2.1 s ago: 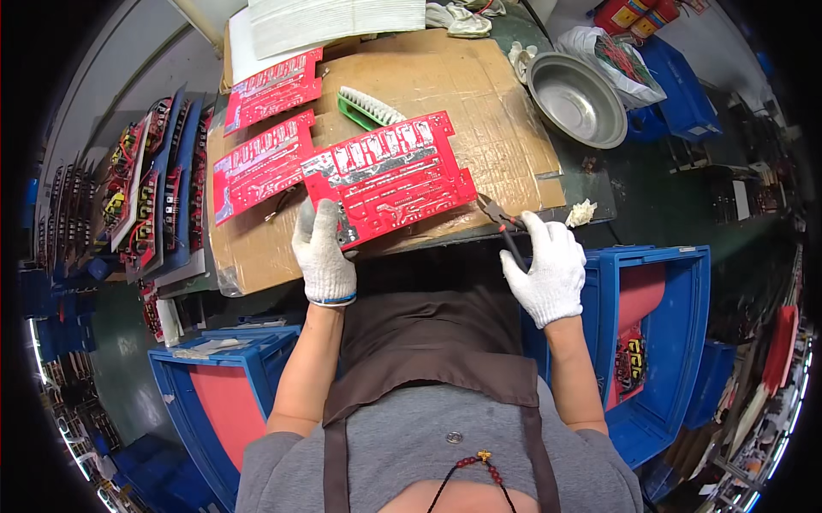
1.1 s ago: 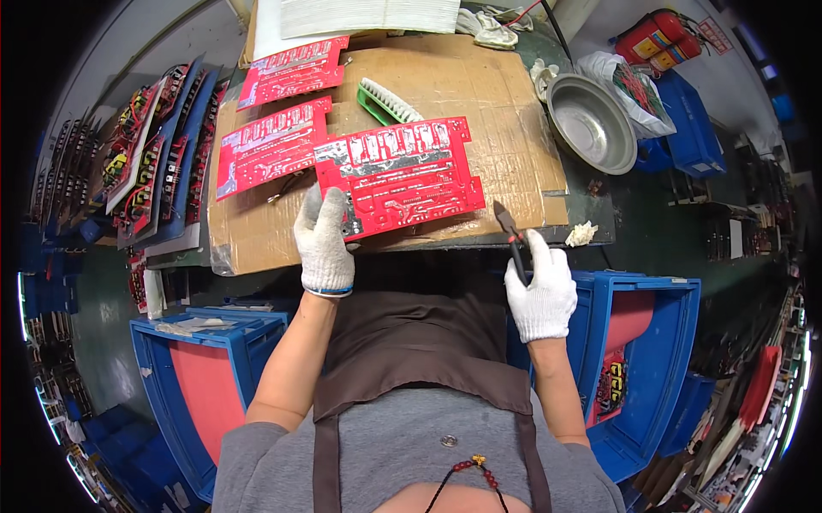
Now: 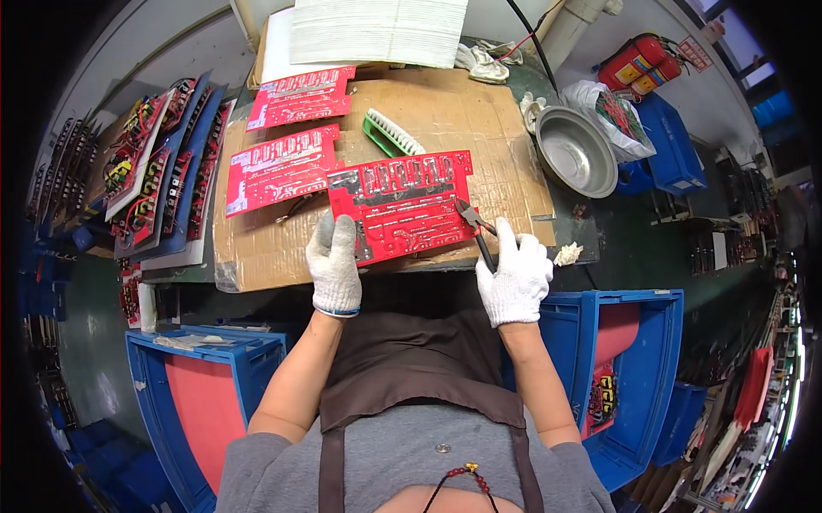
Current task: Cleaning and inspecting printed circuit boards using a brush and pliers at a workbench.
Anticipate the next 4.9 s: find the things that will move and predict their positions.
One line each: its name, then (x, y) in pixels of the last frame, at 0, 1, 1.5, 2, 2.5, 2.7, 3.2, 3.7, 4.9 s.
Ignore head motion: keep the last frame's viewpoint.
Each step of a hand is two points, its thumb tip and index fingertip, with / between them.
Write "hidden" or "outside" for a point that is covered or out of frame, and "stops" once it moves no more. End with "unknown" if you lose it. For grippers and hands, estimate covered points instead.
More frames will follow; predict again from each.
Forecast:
red circuit board: (402, 205) (402, 208) (405, 209) (405, 208) (408, 204) (409, 201) (411, 202) (434, 221) (452, 100)
pliers with black and red handles: (477, 224) (479, 223) (489, 195) (496, 199) (471, 244) (426, 266) (417, 256) (494, 236) (612, 411)
left hand: (342, 218)/(346, 207) (342, 221)/(345, 211) (344, 222)/(347, 212) (345, 221)/(349, 215) (338, 221)/(347, 218) (338, 219)/(348, 215) (338, 216)/(351, 210) (381, 250)/(379, 231) (404, 55)/(385, 54)
right hand: (480, 264)/(499, 222) (488, 261)/(501, 219) (496, 227)/(514, 193) (496, 220)/(504, 203) (461, 276)/(485, 238) (431, 299)/(442, 252) (433, 284)/(429, 246) (482, 260)/(482, 255) (604, 413)/(612, 405)

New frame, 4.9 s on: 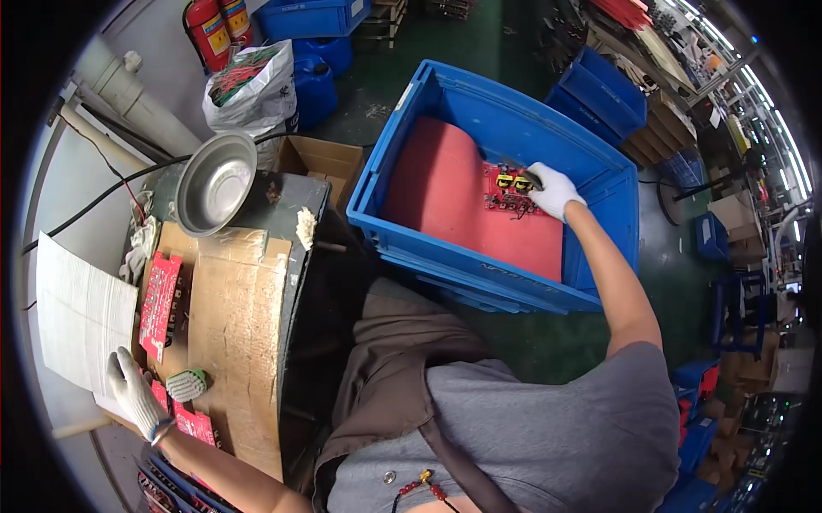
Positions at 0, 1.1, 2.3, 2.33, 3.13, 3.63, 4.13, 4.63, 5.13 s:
red circuit board: (511, 189) (515, 186) (223, 362) (217, 377) (225, 372) (240, 409) (246, 420) stops
pliers with black and red handles: (530, 180) hidden (267, 231) (232, 279) (210, 346) (247, 382) (250, 387) (290, 277) (327, 229)
left hand: (116, 348)/(118, 351) (139, 399)/(136, 378) (149, 332)/(179, 281) (148, 358)/(171, 313) (185, 388)/(182, 378) (204, 426)/(166, 396) (213, 449)/(159, 417) (196, 459)/(158, 429) (199, 460)/(160, 423)
right hand: (528, 191)/(524, 176) (548, 201)/(551, 190) (233, 301)/(206, 277) (225, 334)/(199, 317) (247, 340)/(203, 331) (283, 393)/(259, 396) (291, 409)/(272, 406) (317, 297)/(298, 288) (349, 224)/(341, 215)

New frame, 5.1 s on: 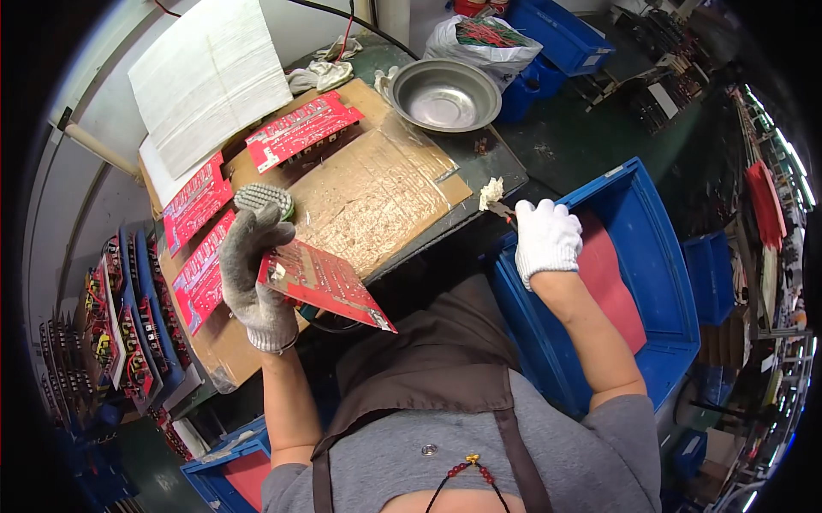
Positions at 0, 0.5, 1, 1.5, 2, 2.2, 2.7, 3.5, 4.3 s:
red circuit board: (324, 285) (325, 283) (328, 280) (331, 279) (340, 260) (337, 274) (325, 273) (349, 280) (329, 308)
pliers with black and red handles: (507, 214) (508, 210) (533, 187) (507, 332) (508, 319) (508, 314) (509, 301) (404, 258) (352, 296)
left hand: (265, 279)/(242, 211) (265, 279)/(245, 211) (269, 278)/(250, 211) (282, 270)/(245, 220) (271, 258)/(253, 203) (256, 256)/(251, 210) (251, 254)/(250, 221) (309, 251)/(311, 216) (292, 303)/(288, 241)
right hand: (527, 226)/(526, 215) (528, 228)/(529, 205) (546, 216)/(548, 194) (502, 342)/(505, 337) (488, 351)/(493, 347) (499, 344)/(507, 338) (500, 319)/(503, 307) (426, 283)/(398, 236) (384, 322)/(350, 283)

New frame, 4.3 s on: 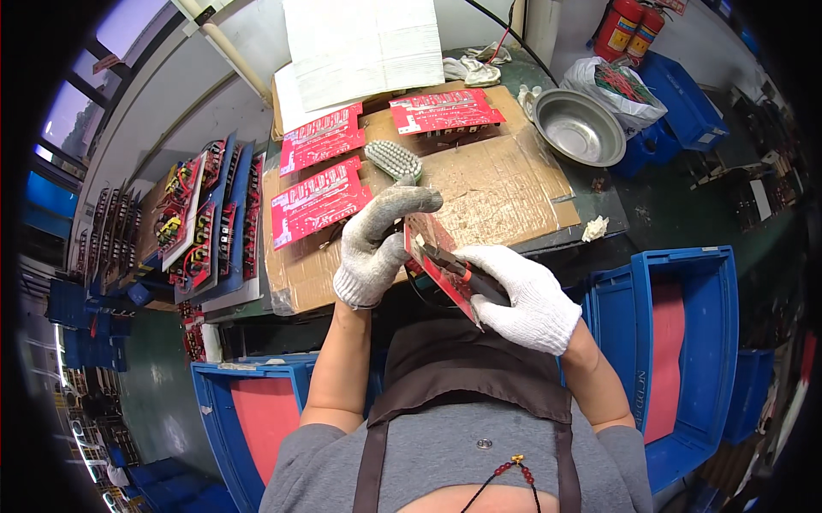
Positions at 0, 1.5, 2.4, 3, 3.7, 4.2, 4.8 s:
red circuit board: (439, 267) (455, 219) (455, 236) (392, 226) (376, 247) (466, 233) (468, 231)
pliers with black and red handles: (459, 268) (604, 261) (543, 273) (600, 262) (598, 276) (525, 252) (492, 228)
left hand: (413, 247)/(421, 197) (409, 169)/(416, 152) (423, 175)/(436, 163) (330, 193)/(354, 184) (314, 253)/(323, 240) (411, 226)/(413, 213) (415, 229)/(416, 212)
right hand: (477, 301)/(461, 256) (604, 296)/(613, 251) (553, 314)/(530, 275) (597, 295)/(608, 259) (596, 294)/(577, 269) (533, 283)/(528, 235) (518, 248)/(490, 209)

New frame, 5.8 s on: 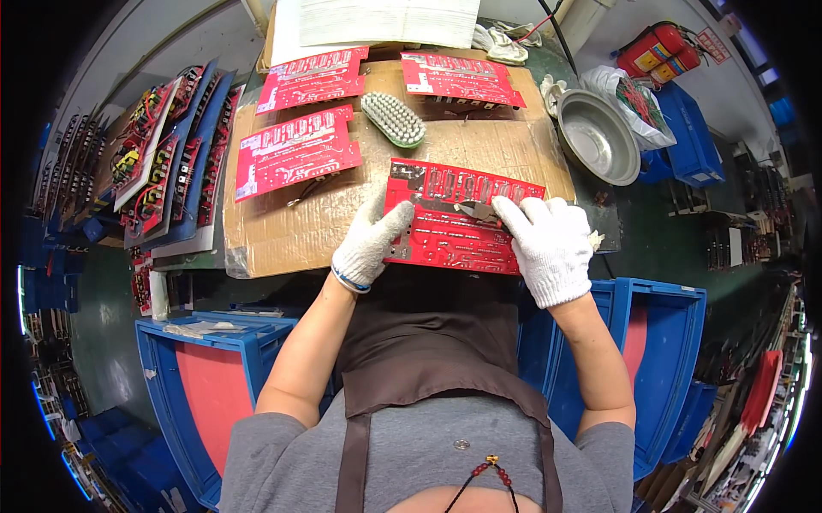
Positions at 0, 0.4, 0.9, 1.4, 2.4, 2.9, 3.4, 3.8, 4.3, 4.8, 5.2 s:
pliers with black and red handles: (488, 215) (488, 219) (593, 282) (610, 271) (593, 270) (567, 268) (518, 236) stops
right hand: (522, 237)/(501, 203) (515, 238)/(500, 205) (585, 303)/(598, 276) (595, 294)/(613, 263) (591, 295)/(601, 273) (567, 289)/(580, 254) (528, 269)/(532, 224) (527, 269)/(528, 224) (520, 272)/(529, 225) stops

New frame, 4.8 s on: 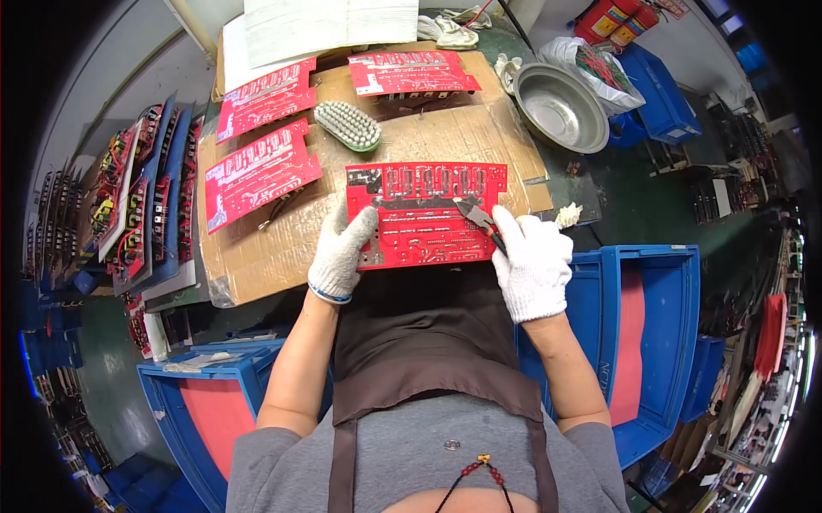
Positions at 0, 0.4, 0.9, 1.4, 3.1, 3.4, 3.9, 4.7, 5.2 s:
pliers with black and red handles: (485, 222) (488, 224) (488, 220) (487, 215) (503, 229) (469, 213) (486, 193) (454, 202) (522, 175)
right hand: (497, 256)/(496, 211) (498, 253)/(499, 207) (499, 255)/(496, 210) (504, 250)/(497, 205) (507, 261)/(518, 222) (481, 242)/(484, 196) (485, 224)/(486, 188) (476, 230)/(468, 184) (503, 200)/(503, 190)

